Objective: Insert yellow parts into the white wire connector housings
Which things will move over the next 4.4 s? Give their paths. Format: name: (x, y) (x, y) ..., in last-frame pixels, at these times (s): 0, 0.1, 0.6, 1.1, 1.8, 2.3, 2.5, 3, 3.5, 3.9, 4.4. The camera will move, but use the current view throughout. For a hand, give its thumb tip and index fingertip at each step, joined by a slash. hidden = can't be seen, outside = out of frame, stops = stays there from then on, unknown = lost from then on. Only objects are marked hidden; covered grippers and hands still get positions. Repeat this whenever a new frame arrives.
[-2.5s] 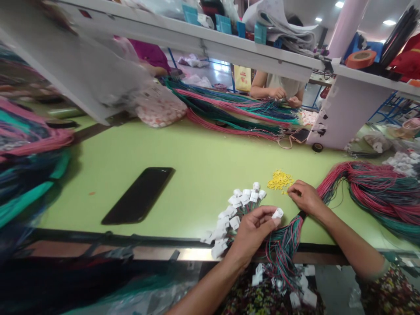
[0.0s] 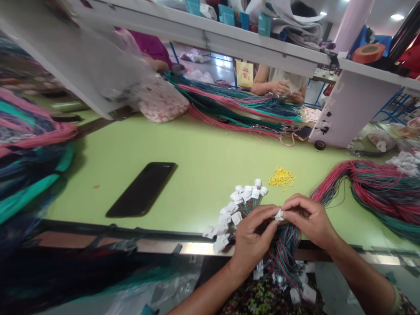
white connector housing: (280, 215) (280, 217) (305, 250) hidden hidden hidden hidden hidden hidden hidden hidden
white connector housing: hidden hidden hidden hidden hidden (276, 197) (283, 197) (282, 200) (282, 207) stops
multicolored wire bundle with white connectors: (287, 238) (287, 238) (287, 238) (288, 237) (284, 230) (288, 234) stops
left hand: (277, 219)/(283, 211) (277, 220)/(284, 213) (260, 226)/(269, 207) (234, 230)/(246, 215) (225, 202)/(228, 184) (284, 222)/(283, 204) (283, 208)/(282, 200) (279, 201)/(278, 207) (283, 215)/(280, 206) (280, 213)/(279, 207) (279, 211)/(278, 207)
right hand: (283, 214)/(282, 213) (283, 216)/(283, 213) (307, 254)/(296, 252) (300, 272)/(297, 258) (257, 208)/(261, 197) (265, 218)/(272, 178) (278, 207)/(277, 186) (284, 211)/(278, 194) (284, 213)/(282, 206) (295, 191)/(290, 191) (291, 194)/(288, 197)

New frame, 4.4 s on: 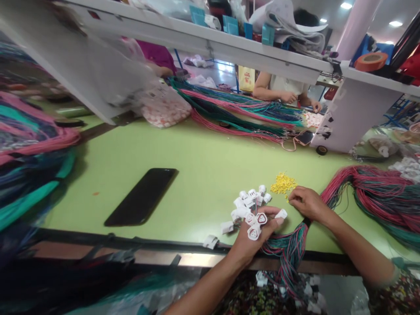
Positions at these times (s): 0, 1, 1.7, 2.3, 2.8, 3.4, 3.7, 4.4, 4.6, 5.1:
white connector housing: (282, 214) (280, 217) (283, 220) (313, 262) hidden hidden hidden hidden hidden hidden
white connector housing: hidden hidden hidden hidden (280, 244) (291, 245) (284, 225) (278, 215) stops
multicolored wire bundle with white connectors: (292, 242) (293, 245) (293, 245) (293, 246) (294, 246) (293, 257) (293, 245) stops
small yellow part: (287, 199) (286, 217) (286, 218) hidden hidden hidden hidden hidden hidden hidden
left hand: (282, 220)/(280, 215) (280, 223)/(282, 214) (280, 226)/(284, 216) (279, 212)/(280, 206) (287, 226)/(289, 212) (292, 253)/(295, 241) (287, 231)/(286, 225) (280, 217)/(280, 215) stops
right hand: (293, 200)/(290, 204) (289, 216)/(285, 219) (286, 219)/(288, 218) (312, 267)/(304, 272) (288, 244)/(287, 224) (298, 243)/(291, 238) (302, 199)/(299, 199) (286, 212)/(287, 213) (285, 213)/(284, 213) (287, 211)/(284, 210)

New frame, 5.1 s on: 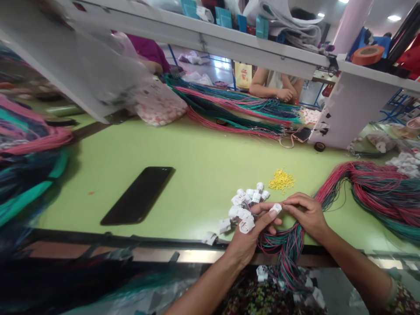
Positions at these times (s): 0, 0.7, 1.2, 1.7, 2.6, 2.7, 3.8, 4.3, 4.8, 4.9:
white connector housing: (276, 209) (278, 209) (279, 213) (278, 214) (284, 211) (291, 210) hidden hidden hidden hidden
white connector housing: hidden hidden hidden hidden hidden hidden (289, 235) (282, 218) (283, 217) (283, 224)
white connector housing: hidden hidden hidden hidden hidden hidden (274, 221) (267, 215) stops
multicolored wire bundle with white connectors: (290, 239) (291, 239) (291, 240) (291, 241) (291, 242) (291, 243) (289, 250) (292, 240) stops
left hand: (278, 211)/(278, 209) (280, 214)/(279, 207) (279, 219)/(280, 210) (279, 218)/(280, 210) (283, 219)/(282, 209) (283, 217)/(282, 206) (289, 240)/(289, 228) (285, 227)/(285, 219) (287, 226)/(286, 216) (286, 228)/(285, 221)
right hand: (285, 207)/(282, 206) (286, 211)/(286, 209) (285, 214)/(285, 213) (284, 216)/(286, 213) (286, 216)/(288, 208) (291, 217)/(292, 210) (294, 238)/(284, 233) (289, 205)/(287, 206) (287, 219)/(283, 216) (290, 212)/(286, 215)

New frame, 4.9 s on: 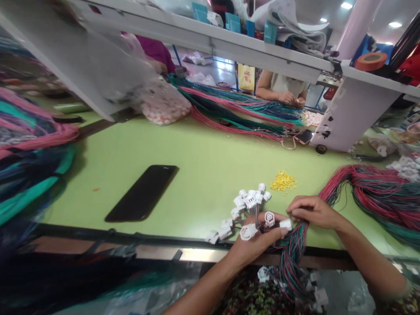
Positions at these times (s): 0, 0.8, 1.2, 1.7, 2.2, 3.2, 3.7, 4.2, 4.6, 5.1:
white connector housing: (285, 225) (281, 215) (281, 215) (280, 214) (278, 210) (281, 215) (286, 212) hidden hidden hidden
white connector housing: (269, 219) (264, 210) (264, 210) (263, 209) (262, 208) (263, 215) (270, 214) (274, 202) (287, 214) (288, 222)
left hand: (288, 229)/(287, 222) (283, 217)/(281, 213) (282, 217)/(280, 213) (282, 217)/(280, 212) (279, 216)/(276, 208) (282, 220)/(280, 212) (285, 218)/(285, 211) (280, 205)/(284, 203) (291, 218)/(298, 224) (290, 227)/(291, 223)
right hand: (292, 213)/(288, 216) (290, 198)/(290, 196) (293, 198)/(289, 199) (287, 200)/(286, 203) (286, 209)/(285, 211) (287, 214)/(286, 212) (286, 218)/(287, 209) (312, 310)/(309, 308) (290, 218)/(283, 208) (294, 211)/(294, 212)

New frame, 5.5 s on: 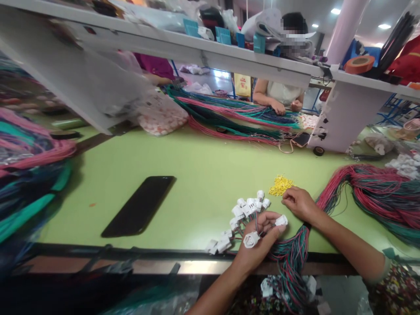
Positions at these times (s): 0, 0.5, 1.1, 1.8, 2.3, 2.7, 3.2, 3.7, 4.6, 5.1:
white connector housing: (282, 221) (273, 208) (276, 209) (278, 212) (279, 216) (279, 215) (281, 217) (302, 225) hidden hidden
white connector housing: hidden hidden hidden hidden hidden hidden hidden hidden (289, 215) (292, 232)
small yellow part: hidden (285, 204) (283, 207) (286, 213) (283, 215) (283, 213) hidden hidden hidden hidden
left hand: (285, 226)/(282, 221) (276, 210)/(274, 209) (280, 212)/(277, 211) (280, 219)/(277, 209) (280, 222)/(278, 212) (279, 221)/(279, 212) (281, 223)/(283, 215) (267, 204)/(274, 202) (292, 230)/(292, 215) (295, 240)/(294, 231)
right hand: (284, 202)/(285, 203) (286, 205)/(286, 203) (283, 209)/(281, 207) (287, 213)/(285, 213) (285, 216)/(283, 217) (284, 217)/(284, 214) (283, 217)/(284, 212) (302, 233)/(298, 230) (291, 219)/(288, 215) (299, 216)/(296, 216)

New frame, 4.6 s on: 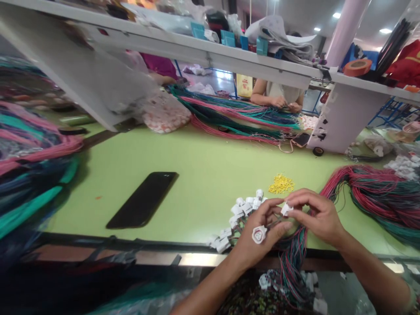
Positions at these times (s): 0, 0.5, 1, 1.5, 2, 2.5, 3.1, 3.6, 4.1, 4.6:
white connector housing: (287, 210) (290, 227) (284, 218) (278, 208) (277, 207) (279, 207) (282, 214) (283, 214) (286, 214) (321, 262)
white connector housing: (259, 234) (262, 238) (256, 224) (251, 221) (250, 218) (252, 217) (256, 229) (256, 230) (255, 230) (263, 208)
small yellow part: hidden hidden hidden hidden (284, 207) (288, 206) (287, 215) (287, 214) hidden hidden
left hand: (290, 225)/(290, 211) (293, 235)/(292, 227) (286, 220)/(285, 219) (280, 211)/(279, 210) (279, 209)/(278, 209) (281, 211)/(280, 208) (283, 220)/(284, 213) (283, 220)/(285, 213) (286, 221)/(286, 212) (283, 204)/(287, 203)
right hand: (289, 214)/(286, 210) (297, 213)/(295, 212) (290, 192)/(290, 195) (289, 209)/(286, 210) (288, 210)/(285, 210) (293, 208)/(288, 208) (292, 217)/(285, 216) (290, 215)/(286, 216) (288, 218)/(286, 210) (327, 270)/(317, 265)

